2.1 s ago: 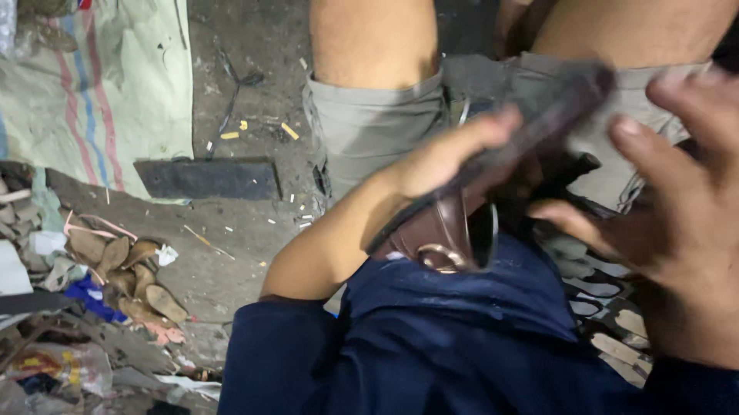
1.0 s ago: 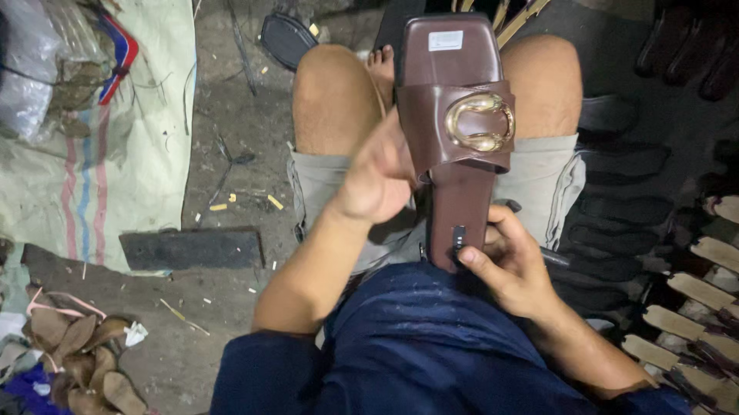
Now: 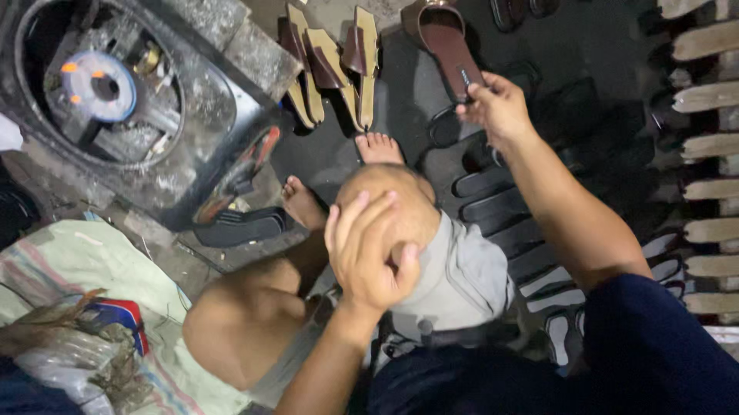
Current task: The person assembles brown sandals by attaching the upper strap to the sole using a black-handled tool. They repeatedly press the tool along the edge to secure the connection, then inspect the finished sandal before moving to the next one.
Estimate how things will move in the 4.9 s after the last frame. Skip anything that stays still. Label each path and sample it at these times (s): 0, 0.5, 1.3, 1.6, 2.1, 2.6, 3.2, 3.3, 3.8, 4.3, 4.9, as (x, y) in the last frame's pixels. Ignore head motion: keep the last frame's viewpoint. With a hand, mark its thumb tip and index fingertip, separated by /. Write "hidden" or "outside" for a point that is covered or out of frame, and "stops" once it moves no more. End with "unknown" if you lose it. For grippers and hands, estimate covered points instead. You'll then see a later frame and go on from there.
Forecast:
brown sandal with gold buckle: (445, 46) (441, 14) hidden hidden outside stops
black rubber sole: (240, 225) (240, 225) (240, 225) (240, 225) (190, 239) (163, 264) (126, 263) (127, 176) (192, 140) (178, 154) (118, 179)
black rubber sole: (242, 234) (242, 234) (242, 234) (242, 234) (190, 245) (163, 266) (137, 270) (141, 184) (203, 148) (191, 161) (195, 150)
left hand: (415, 240)/(395, 209) (424, 212)/(414, 187) (283, 253)/(272, 228) (190, 230)/(204, 229) (178, 221)/(208, 225) (195, 280)/(187, 264) (31, 364)/(35, 324) (72, 266)/(96, 233) (157, 195)/(155, 188) (199, 218)/(87, 174) (35, 242)/(25, 220)
right hand: (470, 81)/(466, 72) (434, 57)/(449, 14) (422, 152)/(422, 142) (449, 190)/(448, 183) (480, 141)/(483, 136) (357, 155)/(341, 131) (180, 244)/(136, 199) (143, 147)/(123, 105) (211, 117)/(194, 68) (231, 158)/(150, 117) (190, 161)/(105, 130)

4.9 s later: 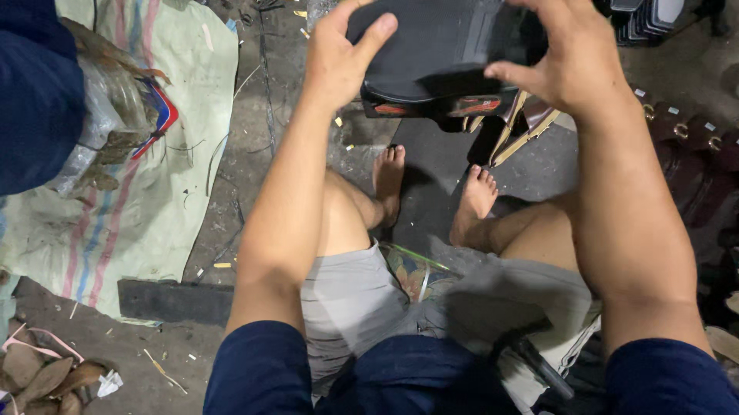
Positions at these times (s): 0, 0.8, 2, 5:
black rubber sole: (445, 40) outside (392, 17) (623, 313)
left hand: (395, 18)/(386, 6) (389, 1)/outside (379, 63)/(363, 38) (524, 185)/(516, 142)
right hand: (500, 70)/(519, 8) (491, 18)/outside unknown

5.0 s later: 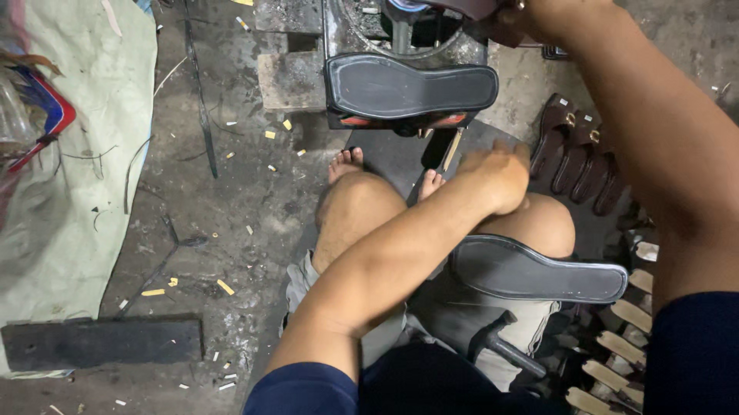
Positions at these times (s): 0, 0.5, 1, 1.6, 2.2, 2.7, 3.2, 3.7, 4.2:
brown sandal upper with gold buckle: hidden (553, 151) (463, 222) (465, 248) (468, 384) (516, 364) (493, 334) (491, 340) (487, 345)
black rubber sole: (537, 272) (537, 272) (537, 272) (537, 272) (537, 272) (544, 290) (494, 318) (503, 310) (486, 311)
left hand: (525, 202)/(515, 153) (499, 206)/(517, 145) (503, 306)/(508, 292) (472, 305)/(485, 292) (505, 406)/(497, 386) (593, 307)/(636, 278) (502, 317)/(514, 267) (488, 350)/(520, 302) (512, 371)/(522, 313)

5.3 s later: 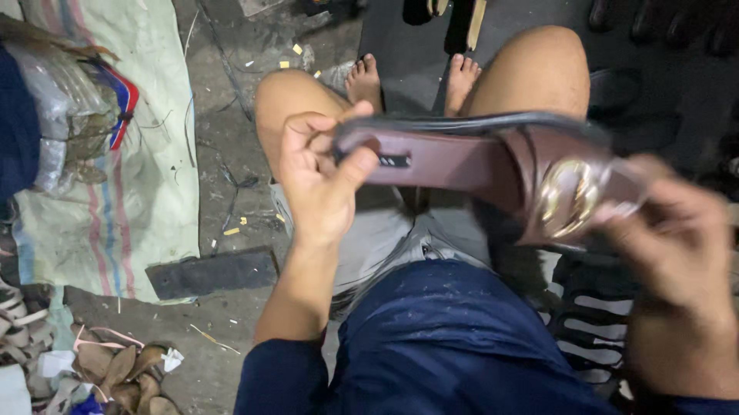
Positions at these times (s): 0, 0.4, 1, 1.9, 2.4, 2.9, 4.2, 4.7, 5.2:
brown sandal upper with gold buckle: (491, 173) (535, 202) (506, 204) (491, 220) (488, 210) (489, 208) (444, 126) (489, 28) (439, 50)
black rubber sole: (473, 124) (493, 179) (466, 178) (465, 165) (501, 153) (498, 156) (474, 159) (433, 5) hidden
left hand: (372, 153)/(332, 118) (467, 292)/(468, 227) (480, 247)/(483, 220) (448, 217)/(441, 118) (459, 191)/(472, 134) (462, 184)/(475, 136) (421, 100)/(425, 82) (469, 83)/(447, 61) (439, 80)/(414, 58)
right hand: (594, 220)/(594, 189) (589, 144)/(583, 130) (555, 157)/(556, 152) (527, 170)/(533, 156) (542, 160)/(550, 143) (539, 157)/(571, 137) (480, 142)/(508, 123) (495, 78)/(507, 47) (475, 99)/(487, 118)

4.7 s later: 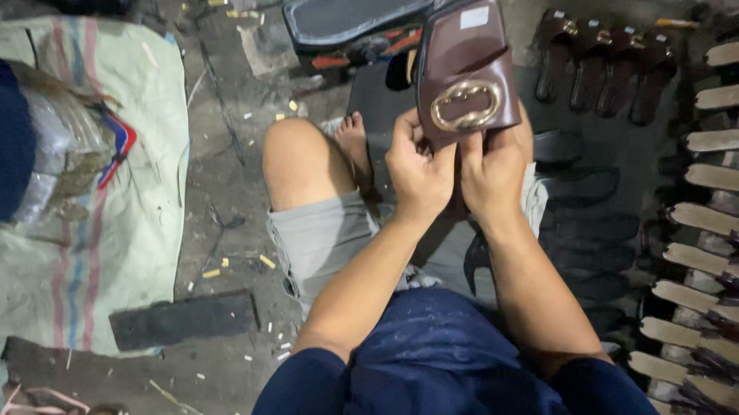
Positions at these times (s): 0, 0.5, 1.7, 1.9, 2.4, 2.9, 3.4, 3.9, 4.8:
brown sandal upper with gold buckle: (464, 86) (426, 103) (386, 233) (387, 237) (376, 226) (385, 228) (390, 236) (386, 229) (392, 231)
black rubber sole: (425, 63) hidden (366, 230) (369, 230) (365, 225) (373, 223) (375, 234) (375, 226) (378, 226)
black-handled hammer: (476, 263) (476, 263) (584, 339) (564, 358) (464, 257) (467, 246) (463, 246) (457, 265) (446, 238)
left hand: (450, 127)/(432, 111) (427, 125)/(406, 109) (342, 207)/(320, 159) (347, 207)/(331, 160) (341, 204)/(341, 157) (348, 198)/(347, 159) (334, 183)/(354, 168) (326, 204)/(350, 168) (341, 186)/(358, 169)
right hand: (471, 122)/(479, 100) (456, 140)/(466, 157) (569, 371)/(557, 365) outside/(532, 414) (417, 254)/(414, 246) (415, 249)/(411, 240) (415, 244)/(413, 238) (410, 253)/(407, 243) (392, 230)/(391, 221)

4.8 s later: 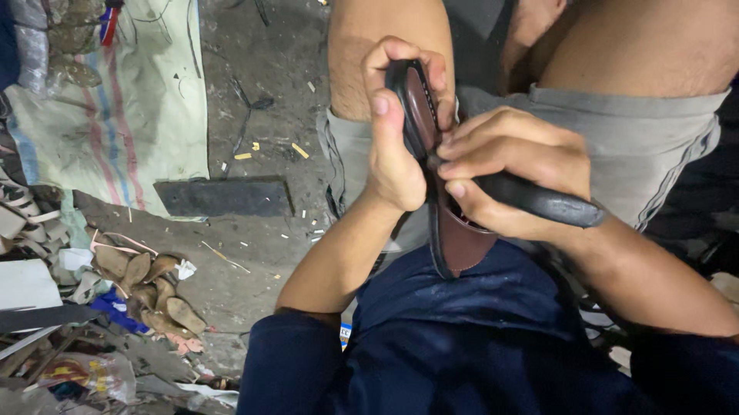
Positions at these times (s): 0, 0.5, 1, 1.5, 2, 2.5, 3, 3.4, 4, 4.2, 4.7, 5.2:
brown sandal upper with gold buckle: (448, 179) (475, 190) (612, 249) (675, 211) (573, 185) (490, 119) (439, 73) (442, 63) (450, 171) (449, 175) (477, 168) (469, 171)
black rubber sole: (427, 167) (446, 169) (551, 284) (636, 179) (537, 195) (460, 137) (412, 94) (408, 78) (404, 149) (408, 160) (442, 141) (435, 170)
black-handled hammer: (525, 196) (645, 102) (701, 380) outside (661, 334) (588, 315) (544, 244) (542, 180) (544, 219) (541, 240) (546, 244) (576, 292)
left hand: (378, 101)/(408, 64) (365, 78)/(451, 45) (541, 220)/(572, 223) (637, 357)/(639, 313) (534, 252)/(516, 175) (450, 210)/(461, 110) (424, 192)/(409, 93) (428, 181)/(413, 91) (400, 170)/(389, 81) (427, 176)/(386, 85) (434, 167)/(415, 82) (442, 168)/(387, 80)
right hand: (449, 180)/(451, 170) (526, 78)/(522, 62) (604, 330)/(611, 306) (644, 371)/(658, 362) (575, 317)/(579, 309) (517, 293)/(523, 281) (481, 225)/(481, 217) (464, 163)/(463, 146) (489, 226)/(483, 215) (492, 242)/(494, 229) (486, 231)/(512, 225) (507, 267)/(518, 254)

